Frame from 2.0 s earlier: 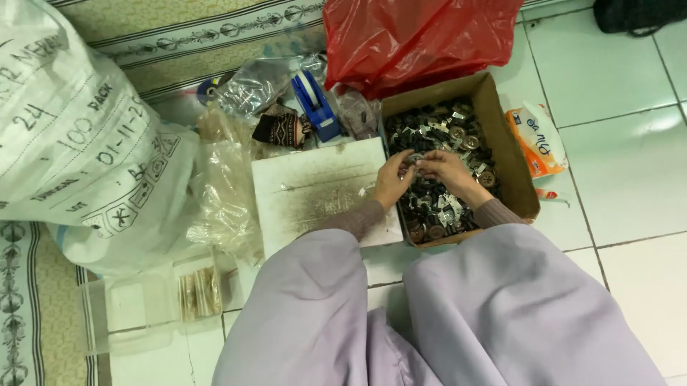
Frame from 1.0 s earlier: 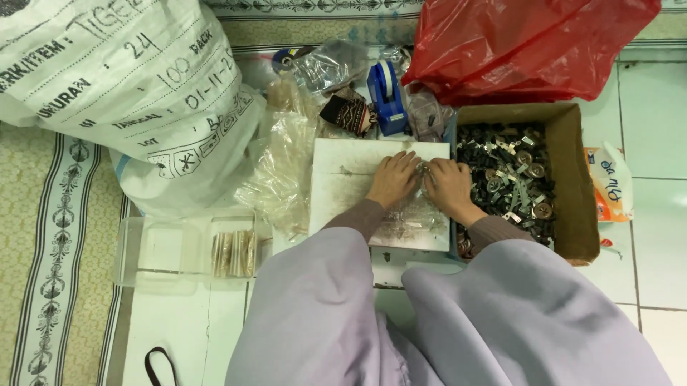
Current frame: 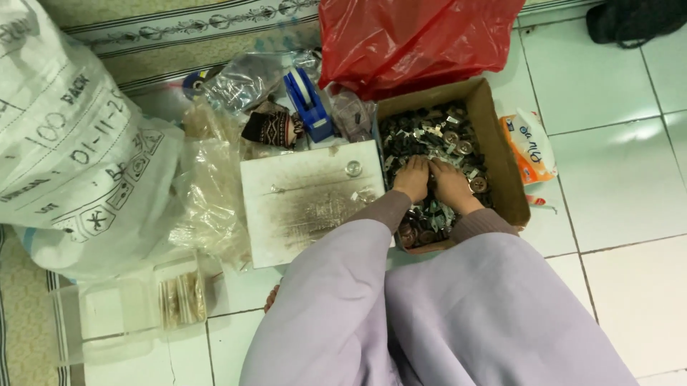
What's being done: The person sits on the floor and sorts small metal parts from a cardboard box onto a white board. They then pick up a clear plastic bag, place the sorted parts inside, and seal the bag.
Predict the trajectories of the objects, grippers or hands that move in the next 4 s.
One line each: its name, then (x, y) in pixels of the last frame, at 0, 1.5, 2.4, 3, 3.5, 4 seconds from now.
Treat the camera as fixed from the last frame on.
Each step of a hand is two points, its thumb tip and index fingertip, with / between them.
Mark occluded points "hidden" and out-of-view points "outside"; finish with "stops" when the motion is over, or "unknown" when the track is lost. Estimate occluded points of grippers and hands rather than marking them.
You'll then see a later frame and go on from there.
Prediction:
left hand: (424, 180)/(425, 160) (341, 168)/(338, 160) (385, 163)/(383, 140) (412, 186)/(417, 168) (424, 158)/(419, 152) (372, 144)/(369, 142)
right hand: (433, 184)/(428, 162) (351, 178)/(346, 167) (390, 149)/(389, 132) (425, 175)/(422, 159) (428, 153)/(424, 149) (379, 145)/(379, 141)

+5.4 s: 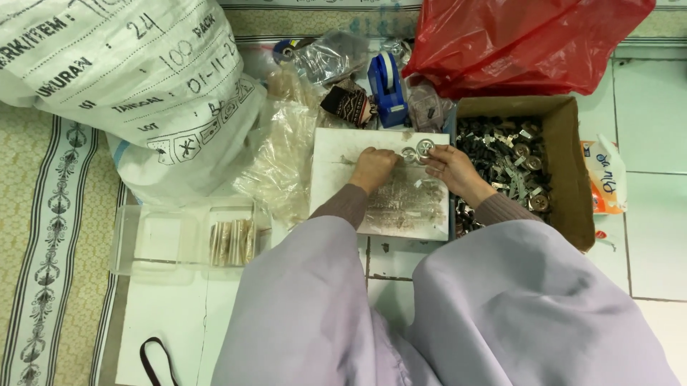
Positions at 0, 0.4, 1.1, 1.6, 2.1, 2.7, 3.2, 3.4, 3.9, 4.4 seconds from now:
round silver metal disc: (425, 148) (429, 150) (422, 172) (423, 175) stops
left hand: (393, 160)/(396, 159) (387, 163)/(394, 156) (407, 184)/(413, 163) (407, 184)/(409, 161) (405, 184)/(408, 160) (479, 183)/(488, 162) (478, 223)/(487, 196) (473, 218)/(483, 203) (484, 219)/(490, 205) (487, 168)/(482, 164)
right hand: (429, 148)/(429, 148) (433, 149)/(432, 149) (425, 180)/(423, 177) (424, 178)/(421, 162) (419, 177)/(421, 165) (507, 167)/(515, 153) (500, 226)/(516, 201) (501, 224)/(515, 202) (520, 216)/(524, 211) (486, 174)/(489, 174)

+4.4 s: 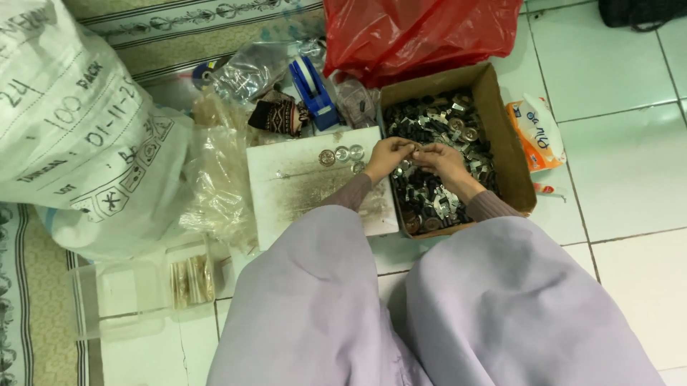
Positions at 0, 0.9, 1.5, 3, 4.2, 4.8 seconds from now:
round brass-toned metal disc: (414, 150) (351, 155) (351, 147) (352, 143) (350, 157) (343, 160)
left hand: (415, 146)/(413, 142) (343, 151)/(347, 154) (338, 135)/(350, 146) (345, 139)/(351, 140) (352, 188)/(346, 161) (406, 155)/(409, 134)
right hand: (413, 153)/(419, 152) (348, 159)/(348, 151) (343, 152)/(348, 146) (343, 141)/(351, 148) (352, 188)/(348, 163) (424, 133)/(432, 119)

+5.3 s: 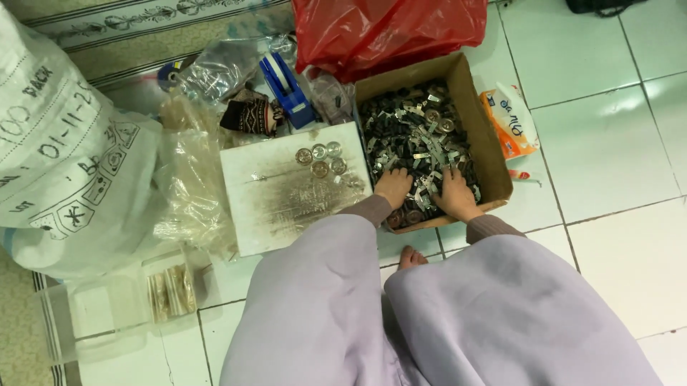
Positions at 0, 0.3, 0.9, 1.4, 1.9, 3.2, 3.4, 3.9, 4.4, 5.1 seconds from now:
round brass-toned metal disc: hidden hidden hidden (413, 161) (415, 161) (326, 151) (311, 160) (302, 158) (304, 162) (307, 162)
round silver metal disc: hidden hidden hidden (417, 161) (420, 160) (354, 151) (329, 156) (351, 122) (347, 160) (347, 160)
left hand: (403, 193)/(407, 181) (406, 189)/(405, 179) (406, 186)/(406, 179) (413, 157)/(409, 153) (421, 159)/(417, 159) (334, 152)/(333, 151) (318, 159)/(318, 156) (309, 159)/(305, 161) (320, 165)/(312, 166) (317, 162)/(308, 149)
right hand: (434, 196)/(445, 168) (413, 196)/(413, 179) (419, 187)/(418, 175) (418, 160)/(422, 155) (418, 159)/(423, 150) (357, 151)/(351, 152) (330, 155)/(328, 158) (353, 122)/(356, 118) (340, 156)/(345, 150) (343, 154)/(345, 148)

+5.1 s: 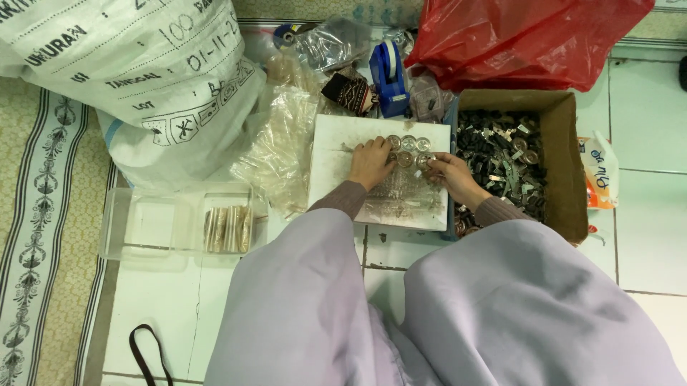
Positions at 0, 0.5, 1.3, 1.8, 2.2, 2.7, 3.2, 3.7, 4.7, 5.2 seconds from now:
round silver metal disc: hidden hidden hidden hidden hidden hidden hidden hidden (487, 185) (497, 173)
left hand: (393, 162)/(390, 147) (404, 179)/(408, 164) (415, 176)/(423, 158) (470, 205)/(469, 202) (450, 224)/(455, 218) (455, 210)/(458, 208) (476, 194)/(472, 178) (444, 226)/(442, 220) (491, 180)/(485, 176) (496, 176)/(486, 162)
right hand: (426, 162)/(426, 157) (428, 174)/(432, 163) (433, 174)/(432, 167) (494, 201)/(493, 195) (465, 239)/(469, 234) (471, 240)/(479, 237) (478, 211)/(488, 196) (473, 232)/(481, 223) (500, 183)/(499, 184) (509, 174)/(511, 175)

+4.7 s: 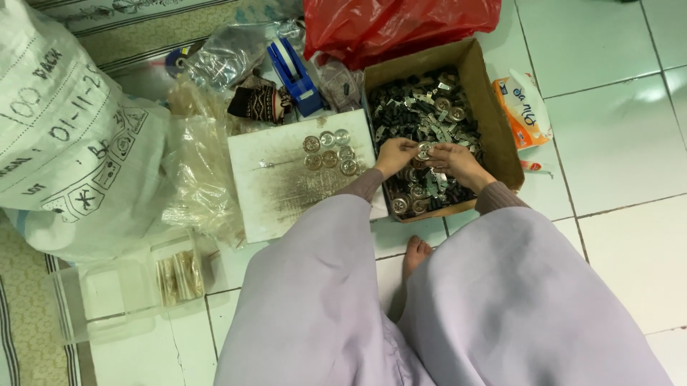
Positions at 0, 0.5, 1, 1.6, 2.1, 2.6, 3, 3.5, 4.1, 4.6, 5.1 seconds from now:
round silver metal disc: (424, 151) (428, 138) (358, 164) (348, 173) (347, 175) (342, 177) (338, 179) (338, 179) hidden hidden hidden
round copper-toned metal disc: hidden hidden hidden hidden hidden hidden hidden hidden (369, 146) (338, 164) (332, 166)
left hand: (421, 148)/(416, 145) (420, 145)/(410, 132) (351, 167)/(351, 163) (341, 188)/(342, 173) (339, 195)/(340, 183) (378, 165)/(380, 152) (406, 166)/(404, 153) (404, 171)/(398, 162) (370, 142)/(367, 139) (336, 166)/(338, 162) (331, 166)/(332, 159)
right hand: (426, 150)/(430, 149) (432, 138)/(437, 138) (366, 165)/(360, 160) (350, 183)/(347, 180) (349, 186)/(344, 181) (409, 138)/(408, 129) (408, 177)/(402, 155) (413, 169)/(408, 165) (375, 145)/(373, 141) (340, 165)/(341, 157) (327, 176)/(327, 156)

